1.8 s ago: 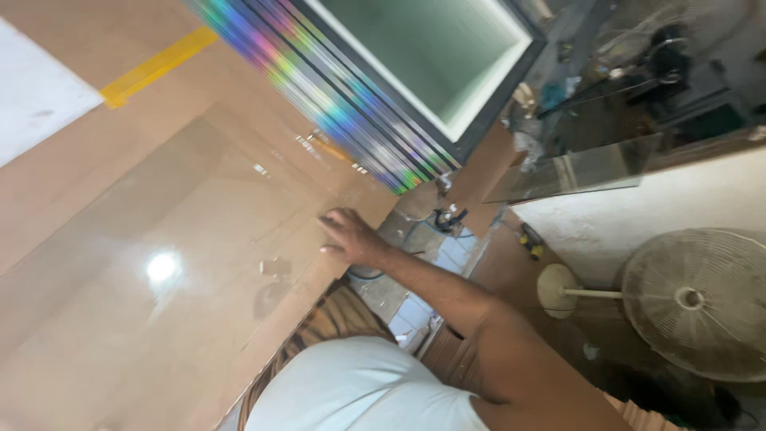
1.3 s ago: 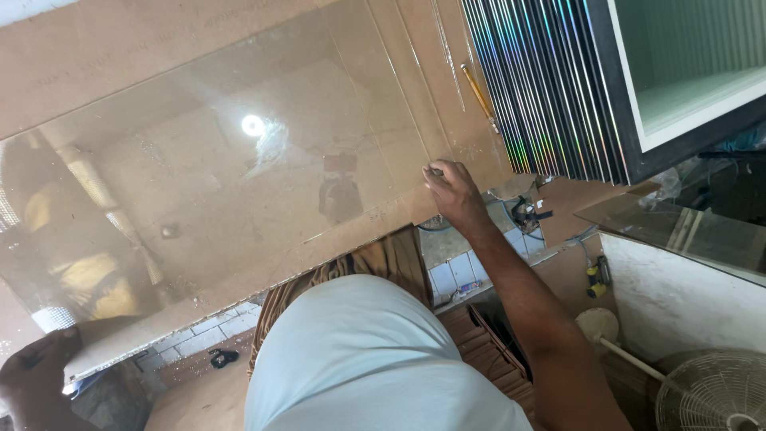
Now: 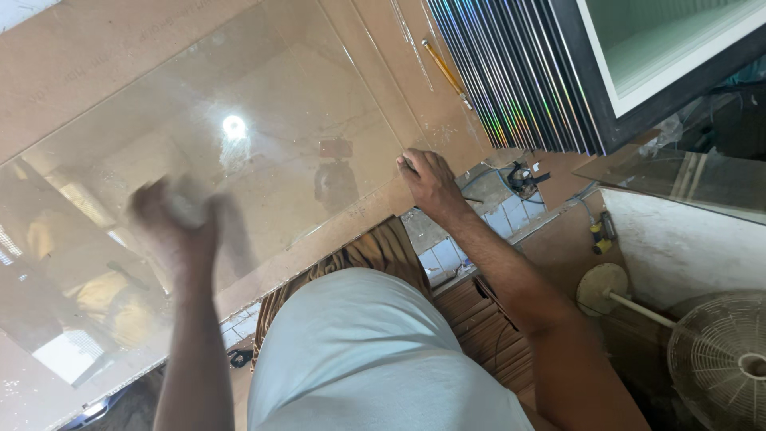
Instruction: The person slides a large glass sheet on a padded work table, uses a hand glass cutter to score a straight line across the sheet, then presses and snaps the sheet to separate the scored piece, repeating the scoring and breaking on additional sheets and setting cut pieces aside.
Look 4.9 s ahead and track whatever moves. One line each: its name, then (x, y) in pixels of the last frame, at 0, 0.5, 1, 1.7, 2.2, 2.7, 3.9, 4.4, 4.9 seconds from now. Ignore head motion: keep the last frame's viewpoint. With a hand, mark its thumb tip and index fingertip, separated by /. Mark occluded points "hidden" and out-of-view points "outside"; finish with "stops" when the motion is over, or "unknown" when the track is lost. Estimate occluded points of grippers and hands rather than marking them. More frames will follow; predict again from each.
yellow-handled glass cutter: (445, 71) (445, 71) (440, 76) (452, 30) outside outside (435, 213) (433, 85) (451, 71)
large clear glass sheet: (209, 186) (209, 186) (209, 186) (209, 186) (209, 186) (209, 186) (209, 186) (209, 186) (149, 210)
clear glass template sheet: (197, 186) (169, 195) (169, 195) (169, 195) (169, 195) (169, 195) (169, 195) (169, 195) (133, 217)
left hand: (212, 209)/(164, 189) (368, 141)/(334, 65) (359, 133)/(325, 59) (328, 115)/(304, 43) (310, 110)/(295, 49) (309, 116)/(288, 46) (342, 154)/(302, 53) (211, 264)/(154, 262) (157, 319)/(177, 312)
right hand: (402, 172)/(402, 164) (432, 129)/(432, 112) (440, 91)/(440, 82) (397, 11)/outside outside outside (416, 196)/(408, 178) (416, 136)/(429, 122) (395, 131)/(407, 150)

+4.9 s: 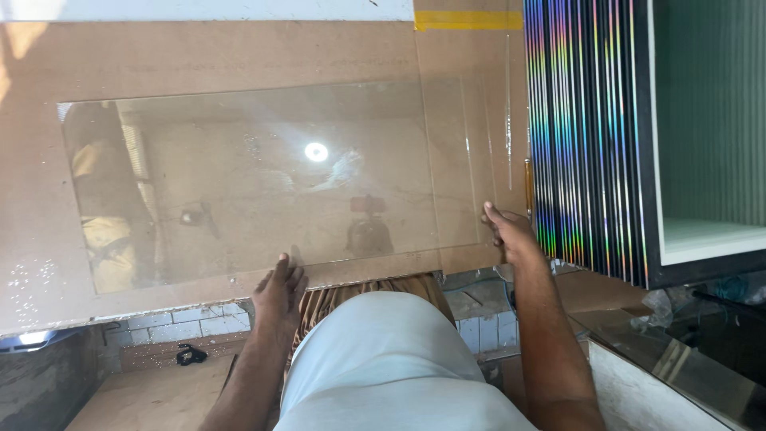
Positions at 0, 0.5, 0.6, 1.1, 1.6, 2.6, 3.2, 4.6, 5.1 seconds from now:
large clear glass sheet: (285, 186) (277, 199) (282, 202) (273, 197) (295, 182) outside outside hidden hidden
clear glass template sheet: (273, 186) (267, 197) (272, 201) (274, 197) (296, 182) outside outside hidden hidden
narrow glass offcut strip: hidden hidden (480, 166) (518, 155) stops
left hand: (283, 260)/(288, 263) (291, 260)/(294, 253) (292, 262)/(295, 254) (300, 260)/(302, 251) (235, 259)/(235, 245) outside (254, 44)/(260, 35) (716, 358)/(712, 354) (691, 346)/(685, 341)
right hand: (487, 206)/(488, 223) (495, 222)/(485, 228) (496, 222)/(488, 226) (516, 238)/(536, 227) (472, 218)/(474, 214) outside (374, 80)/(390, 19) outside (762, 418)/(744, 428)

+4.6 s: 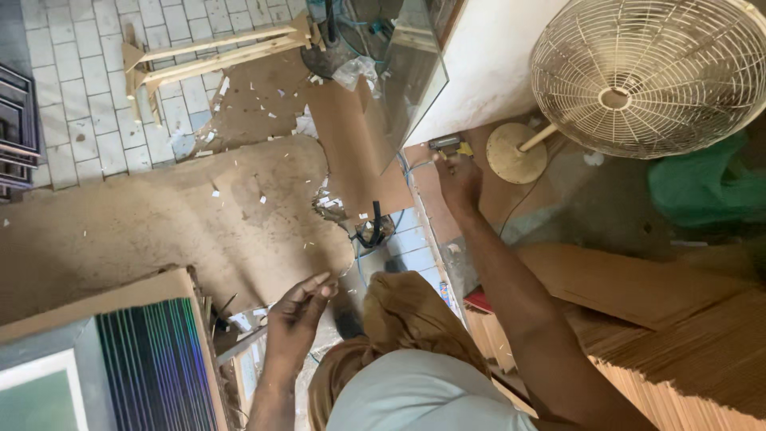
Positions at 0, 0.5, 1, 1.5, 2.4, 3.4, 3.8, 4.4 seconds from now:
large clear glass sheet: (401, 72) (410, 25) (411, 32) (411, 71) (309, 322) outside outside outside
left hand: (326, 294)/(328, 278) (341, 230)/(341, 224) (331, 220)/(329, 216) (333, 261)/(330, 257) (353, 412)/(352, 403) outside outside outside
right hand: (434, 154)/(443, 161) (427, 67)/(444, 80) (445, 103)/(448, 101) (445, 148)/(446, 148) (398, 270)/(388, 258) outside outside outside

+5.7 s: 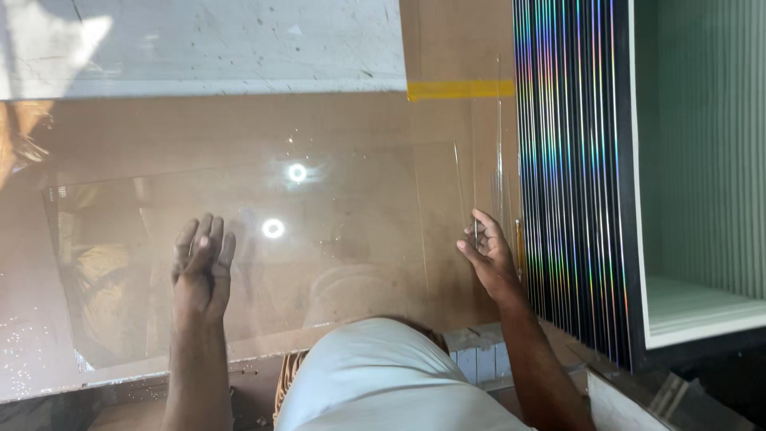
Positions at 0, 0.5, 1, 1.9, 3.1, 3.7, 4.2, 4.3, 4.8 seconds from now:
left hand: (203, 240)/(194, 220) (237, 335)/(243, 334) (138, 384)/(93, 370) (115, 369)/(78, 364) (93, 359)/(64, 362) (418, 278)/(423, 230) (424, 274)/(425, 220) stops
right hand: (458, 244)/(472, 210) (448, 294)/(467, 264) (449, 310)/(467, 286) (439, 307)/(451, 287) (438, 309)/(449, 287) (441, 310)/(452, 289) (524, 273)/(530, 266) (523, 274)/(528, 271) (515, 269)/(520, 270)

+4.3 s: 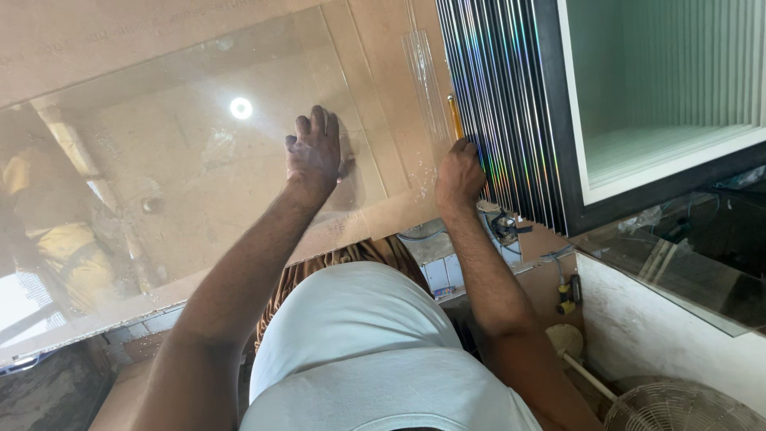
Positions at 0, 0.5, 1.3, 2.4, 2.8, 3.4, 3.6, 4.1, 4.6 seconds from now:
yellow-handled glass cutter: (456, 121) (443, 120) (412, 81) (340, 29) (342, 43) (403, 234) (423, 191) (410, 120) (410, 120)
clear glass template sheet: (186, 177) (186, 177) (186, 177) (186, 177) (186, 177) (186, 177) (186, 177) (186, 177) (161, 178)
large clear glass sheet: (200, 181) (200, 181) (200, 181) (200, 181) (200, 181) (200, 181) (200, 181) (189, 181) (182, 179)
left hand: (339, 180)/(326, 112) (337, 176)/(324, 110) (326, 158)/(323, 109) (327, 158)/(323, 107) (328, 152)/(328, 114) (338, 173)/(327, 111) (335, 178)/(321, 117) (256, 252)/(264, 251) (226, 249)/(234, 241)
right hand: (458, 156)/(464, 151) (437, 149)/(444, 149) (378, 63)/(373, 56) (318, 11)/outside (324, 29)/(319, 12) (390, 221)/(388, 205) (400, 197)/(405, 194) (377, 179)/(399, 154) (388, 153)/(384, 174)

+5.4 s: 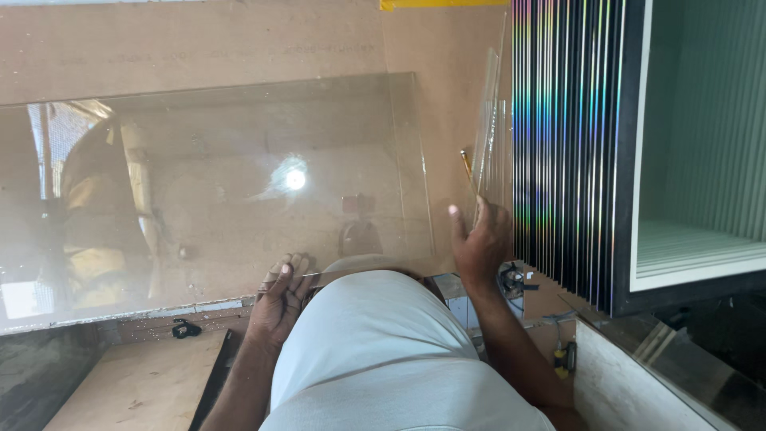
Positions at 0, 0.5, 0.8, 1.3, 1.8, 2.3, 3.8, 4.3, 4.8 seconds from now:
clear glass template sheet: (215, 198) (213, 192) (166, 176) outside outside hidden hidden hidden hidden
large clear glass sheet: (215, 198) (212, 192) (164, 176) outside outside hidden hidden hidden hidden
left hand: (285, 269)/(291, 258) (160, 276)/(172, 259) (106, 258)/(120, 238) outside (83, 13)/(103, 53) (312, 200)/(306, 197) (558, 324)/(545, 313) unknown
right hand: (451, 212)/(478, 201) (417, 210)/(422, 211) (416, 183)/(417, 184) outside outside (464, 302)/(467, 300) outside outside outside

